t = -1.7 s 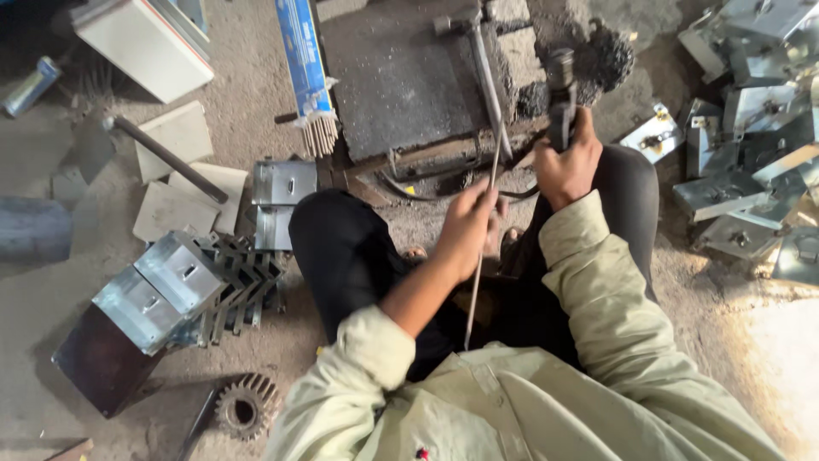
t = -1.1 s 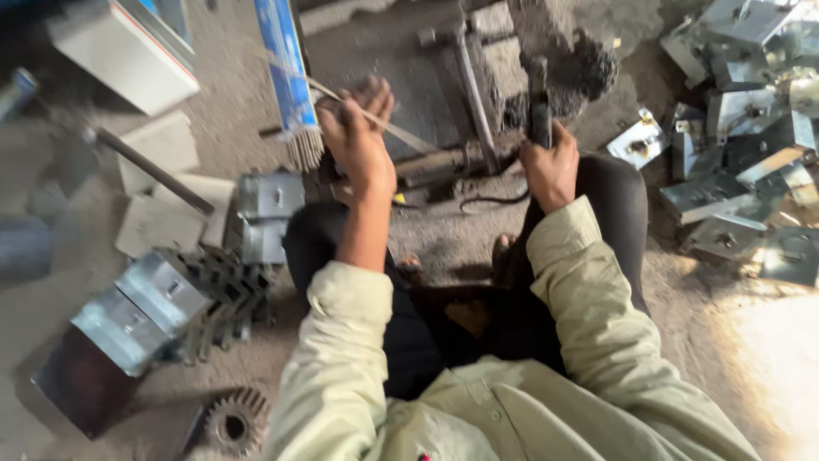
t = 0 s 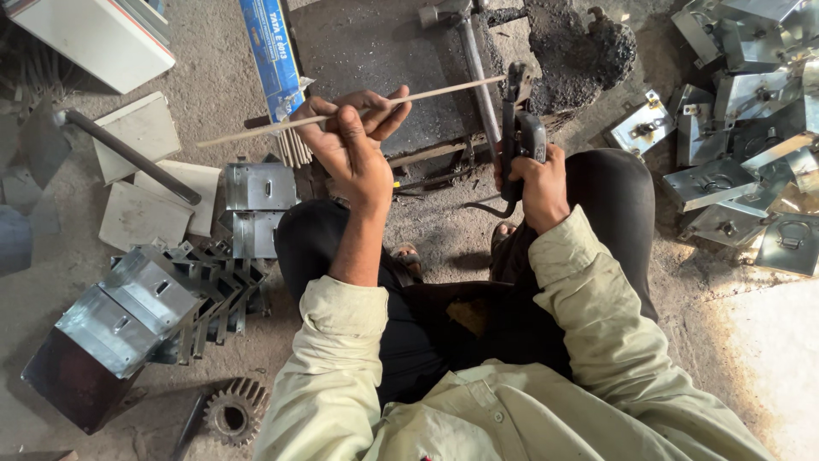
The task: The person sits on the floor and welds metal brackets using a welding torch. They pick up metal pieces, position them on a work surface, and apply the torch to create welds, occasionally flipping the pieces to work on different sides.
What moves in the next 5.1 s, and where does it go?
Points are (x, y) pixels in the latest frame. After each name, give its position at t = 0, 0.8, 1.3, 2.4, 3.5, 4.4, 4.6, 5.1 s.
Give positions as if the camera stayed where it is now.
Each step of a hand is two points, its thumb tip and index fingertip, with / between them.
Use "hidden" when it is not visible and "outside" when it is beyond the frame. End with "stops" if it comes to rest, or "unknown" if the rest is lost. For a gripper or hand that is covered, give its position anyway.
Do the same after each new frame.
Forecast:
black electrode holder: (517, 134) (540, 136) (614, 194) (697, 227) stops
thin welding rod: (352, 111) (417, 89) hidden hidden (746, 104) stops
square steel bracket with tabs: (258, 234) (258, 234) (258, 234) (220, 210) (433, 166) (429, 131) (429, 131) (436, 142)
steel D-ring with clip: hidden hidden hidden hidden hidden (437, 114) (441, 142) (437, 151)
left hand: (348, 107)/(335, 99) (397, 93)/(391, 81) (345, 152)/(289, 135) (153, 261)/(159, 241) (499, 91)/(494, 67) (422, 81)/(422, 93) (445, 141)/(439, 135) (455, 191)/(454, 173)
right hand: (516, 167)/(506, 155) (525, 174)/(518, 151) (547, 171)/(551, 174) (557, 151)/(543, 136) (467, 214)/(468, 187) (470, 176)/(484, 132) (469, 164)/(466, 165) (448, 142)/(447, 134)

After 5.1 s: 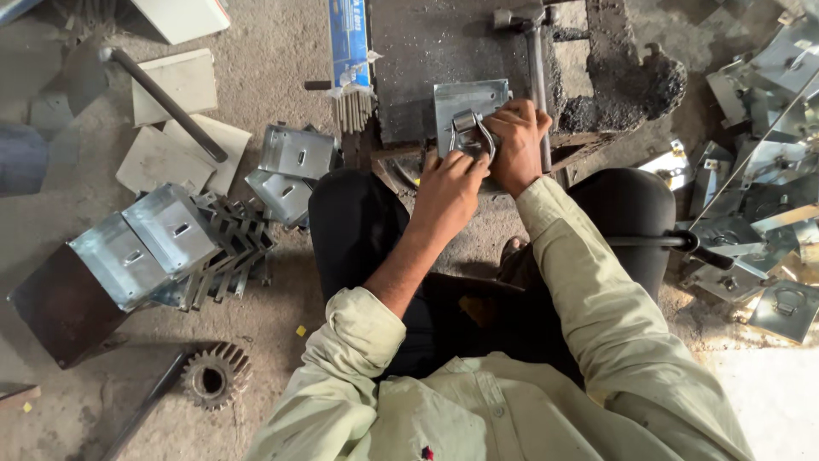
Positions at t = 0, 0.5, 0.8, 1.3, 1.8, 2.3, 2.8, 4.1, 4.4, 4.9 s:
black electrode holder: (701, 248) (701, 248) (701, 248) (701, 248) (701, 248) (701, 248) (701, 248) (701, 248) (701, 248) (777, 211)
thin welding rod: (758, 143) (758, 143) (758, 143) (758, 143) (758, 143) (758, 143) (758, 143) (758, 143) (758, 143) (779, 75)
square steel bracket with tabs: (471, 128) (471, 132) (477, 133) (480, 130) (477, 127) (454, 87) (433, 51) (444, 75) (444, 79) (443, 68)
ball-peen hammer: (537, 74) (540, 80) (548, 129) (683, 191) (564, 111) (528, 135) (491, 82) (526, 84) stops
right hand: (481, 131)/(481, 123) (534, 135)/(549, 125) (536, 178)/(528, 159) (629, 242)/(640, 188) (547, 156)/(572, 106) (521, 164)/(542, 122) (484, 133)/(497, 88) (727, 175)/(711, 185) (733, 317)/(674, 307) (787, 217)/(779, 194)

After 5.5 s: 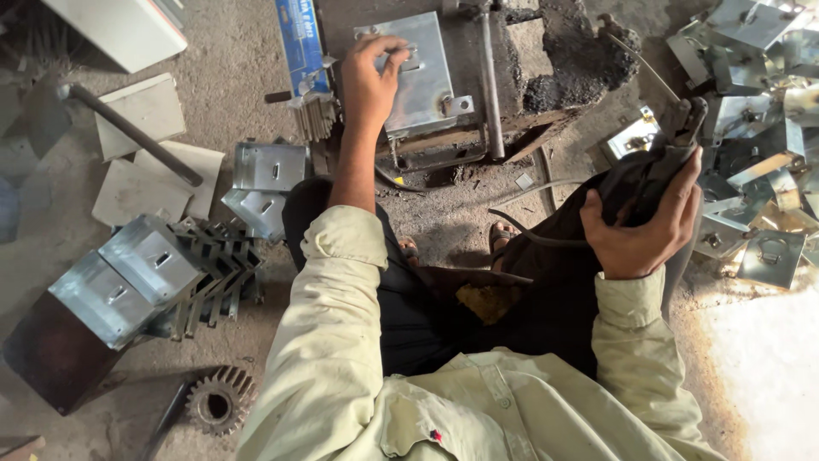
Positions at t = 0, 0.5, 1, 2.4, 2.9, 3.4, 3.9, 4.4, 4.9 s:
black electrode holder: (665, 166) (658, 173) (715, 190) (674, 188) (604, 203) stops
thin welding rod: (644, 67) (638, 79) (685, 79) (625, 77) (529, 100) (524, 104) (522, 103) (534, 99) (525, 103)
right hand: (594, 195)/(698, 161) (604, 198)/(707, 169) (689, 200)/(776, 183) (609, 216)/(718, 185) (558, 233)/(647, 197) (558, 234)/(642, 196) (562, 231)/(640, 193) (570, 227)/(649, 194) (563, 231)/(644, 192)

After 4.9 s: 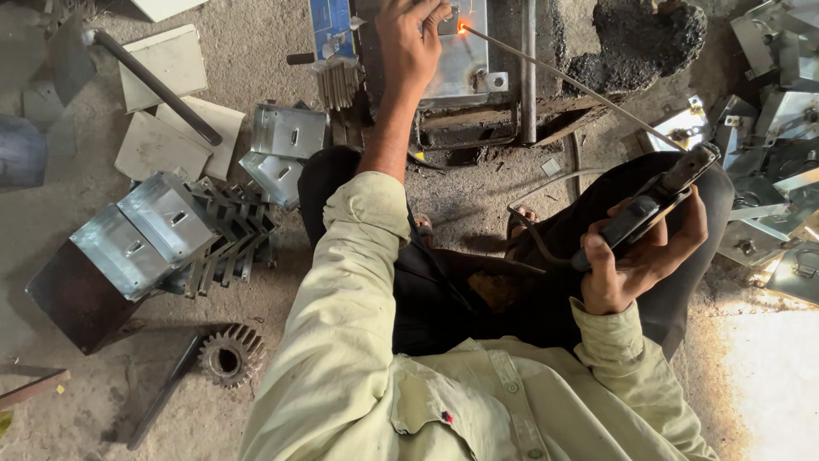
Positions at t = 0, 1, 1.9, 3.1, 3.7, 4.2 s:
black electrode holder: (649, 205) (647, 204) (650, 201) (644, 202) (762, 259) (743, 279)
thin welding rod: (573, 87) (578, 86) (574, 83) (576, 89) (700, 140) (764, 167)
right hand: (593, 231)/(691, 197) (592, 226)/(685, 191) (599, 229)/(688, 194) (596, 224)/(681, 189) outside/(797, 242) (768, 263)/(730, 253)

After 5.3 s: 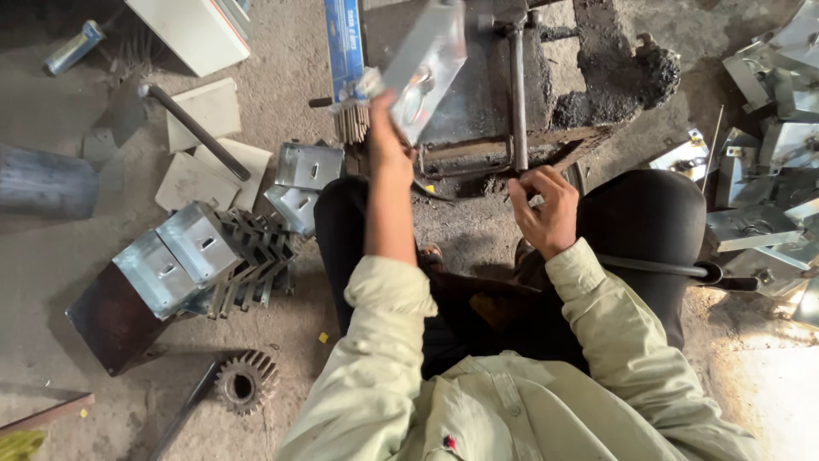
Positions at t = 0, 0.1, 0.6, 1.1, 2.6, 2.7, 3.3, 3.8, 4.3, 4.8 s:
black electrode holder: (724, 279) (724, 279) (724, 279) (724, 279) (801, 276) (805, 269) (630, 182) (637, 171) (644, 173) (655, 166)
thin welding rod: (713, 151) (713, 151) (713, 151) (713, 151) hidden hidden (560, 88) (562, 85) (569, 89) (576, 86)
square steel bracket with tabs: (422, 67) (412, 79) (448, 87) (470, 107) (453, 87) (451, 82) (452, 72) stops
steel D-ring with clip: (415, 97) (405, 111) (444, 120) (478, 100) hidden hidden hidden hidden hidden hidden
left hand: (388, 89)/(397, 92) (353, 123)/(416, 107) (397, 152)/(442, 137) (408, 160)/(487, 153) (411, 139)/(391, 62) (410, 131)/(388, 58) (421, 127)/(398, 99) (423, 125)/(395, 95) (368, 85)/(364, 78) (371, 85)/(370, 81)
right hand: (515, 180)/(519, 181) (507, 180)/(510, 169) (428, 191)/(428, 146) (495, 81)/(508, 40) (817, 277)/(798, 269) outside (576, 205)/(665, 160) (583, 201)/(667, 153) (589, 202)/(667, 156) (612, 194)/(673, 141)

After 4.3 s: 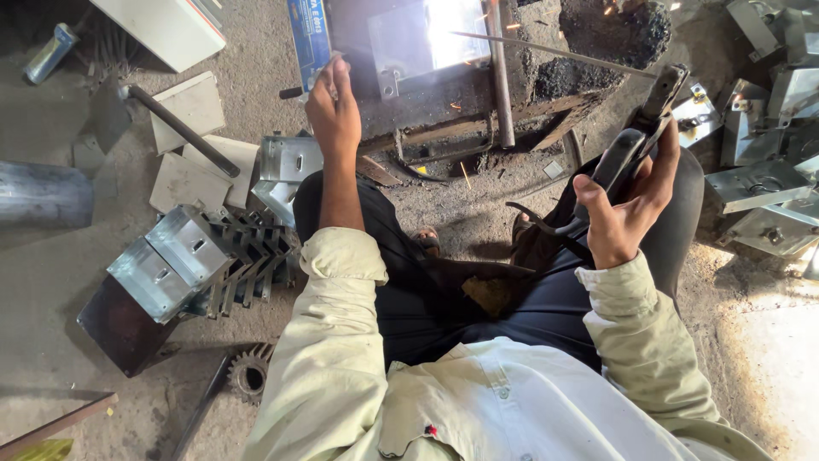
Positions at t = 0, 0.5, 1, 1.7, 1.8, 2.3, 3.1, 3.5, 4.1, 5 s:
black electrode holder: (633, 143) (646, 134) (651, 126) (656, 135) (575, 173) (369, 269) (349, 262) (343, 259) (345, 252) (350, 255)
thin welding rod: (553, 53) (561, 47) (565, 46) (634, 18) (563, 60) (360, 147) (356, 160) (355, 156) (356, 150) (359, 157)
left hand: (339, 65)/(337, 57) (343, 64)/(343, 60) (344, 65)/(344, 59) (461, 153)/(455, 159) (499, 185)/(491, 182) (497, 216)/(499, 212) (498, 212)/(500, 205) (498, 211)/(499, 203) (502, 212)/(503, 201) (500, 205)/(499, 192)
right hand: (578, 176)/(662, 119) (602, 166)/(669, 102) (618, 157)/(676, 97) (592, 188)/(695, 126) (513, 224)/(627, 153) (398, 285)/(378, 247) (400, 276)/(381, 231) (395, 280)/(374, 228) (397, 274)/(382, 216) (392, 273)/(385, 223)

